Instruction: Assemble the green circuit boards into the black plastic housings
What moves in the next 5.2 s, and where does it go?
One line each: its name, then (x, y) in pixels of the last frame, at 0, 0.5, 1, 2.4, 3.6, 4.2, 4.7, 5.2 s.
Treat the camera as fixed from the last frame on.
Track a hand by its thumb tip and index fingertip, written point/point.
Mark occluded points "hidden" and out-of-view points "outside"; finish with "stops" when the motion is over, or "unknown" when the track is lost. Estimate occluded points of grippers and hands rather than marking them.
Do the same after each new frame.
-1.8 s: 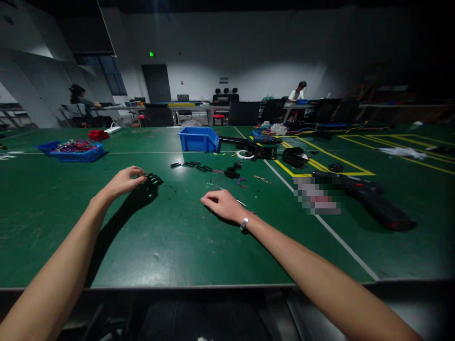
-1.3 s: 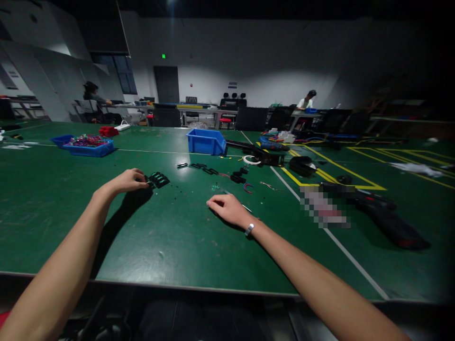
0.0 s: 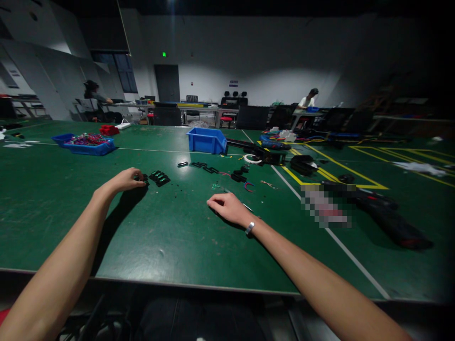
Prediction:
black housing with green circuit board: (142, 178) (135, 178) (138, 177) (123, 159) (200, 199) (206, 204) (202, 204) (201, 202)
left hand: (147, 184)/(143, 181) (143, 187)/(140, 174) (147, 183)/(143, 182) (125, 159)/(122, 160) (200, 200)/(201, 199) (201, 208)/(202, 205) (199, 205)/(202, 201) (198, 205)/(200, 204)
right hand: (209, 202)/(210, 210) (209, 202)/(209, 210) (209, 202)/(209, 209) (214, 168)/(214, 167) (208, 215)/(204, 206) (211, 210)/(212, 206) (206, 207)/(205, 204) (205, 207)/(203, 203)

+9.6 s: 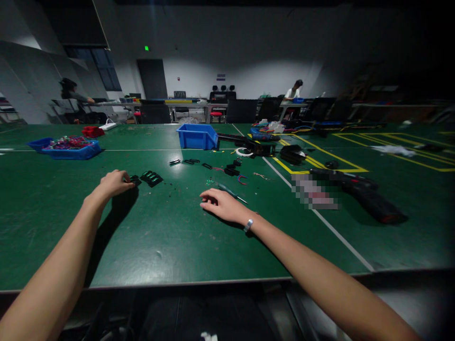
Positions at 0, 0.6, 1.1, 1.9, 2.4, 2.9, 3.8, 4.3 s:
black housing with green circuit board: hidden (127, 180) (127, 179) (132, 172) (132, 174) (130, 175) (132, 172) (138, 171)
pair of black housings with green boards: (135, 180) (135, 180) (133, 180) (140, 173) (139, 173) (135, 172) (139, 169) (139, 171)

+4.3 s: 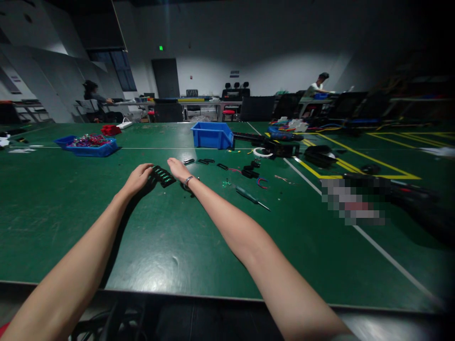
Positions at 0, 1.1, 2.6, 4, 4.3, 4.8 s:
black housing with green circuit board: (153, 170) (155, 169) (159, 169) (151, 186) (142, 197) (132, 198)
row of black housings with green boards: (165, 177) (163, 176) (165, 174) (152, 196) (142, 210) (131, 212)
pair of black housings with green boards: (157, 171) (158, 172) (161, 171) (151, 189) (142, 202) (132, 204)
green-handled screwdriver: (250, 197) (250, 197) (250, 197) (250, 197) (242, 193) (239, 189)
left hand: (151, 169)/(155, 166) (150, 167)/(155, 165) (170, 182)/(163, 162) (152, 207)/(157, 183) (140, 224)/(148, 193) (126, 228)/(137, 192)
right hand: (169, 160)/(166, 162) (171, 186)/(171, 185) (179, 178)/(177, 180) (221, 176)/(217, 176) (246, 189)/(241, 188) (238, 190)/(241, 192)

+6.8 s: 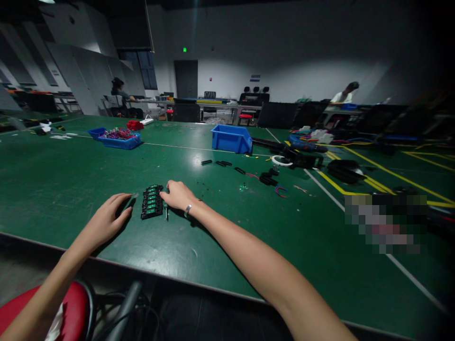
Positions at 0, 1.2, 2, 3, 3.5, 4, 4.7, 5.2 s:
right hand: (162, 193)/(168, 191) (161, 197)/(167, 196) (161, 193)/(167, 190) (165, 188)/(169, 186) (161, 184)/(166, 183) stops

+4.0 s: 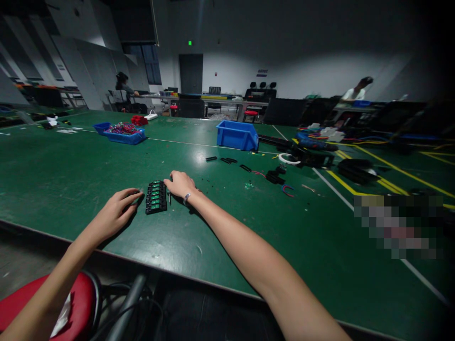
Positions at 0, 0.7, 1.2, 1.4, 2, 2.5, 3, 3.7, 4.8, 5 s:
green-handled screwdriver: (170, 195) (169, 195) (169, 195) (169, 195) (169, 195) (169, 195) (169, 195) (177, 199) (170, 216) (169, 216)
left hand: (138, 206)/(145, 194) (141, 198)/(148, 187) (142, 199)/(149, 188) (142, 199)/(149, 188) (143, 198)/(148, 187) (143, 198)/(149, 187) (143, 198)/(149, 186) (139, 206)/(144, 198) (139, 217)/(148, 204) (140, 217)/(148, 204)
right hand: (165, 180)/(170, 180) (164, 180)/(169, 178) (164, 180)/(169, 179) (164, 180)/(170, 179) (164, 180)/(170, 178) (164, 179)/(169, 178) (164, 180)/(168, 178) (174, 184)/(177, 183) (166, 197)/(172, 195) (165, 198)/(171, 197)

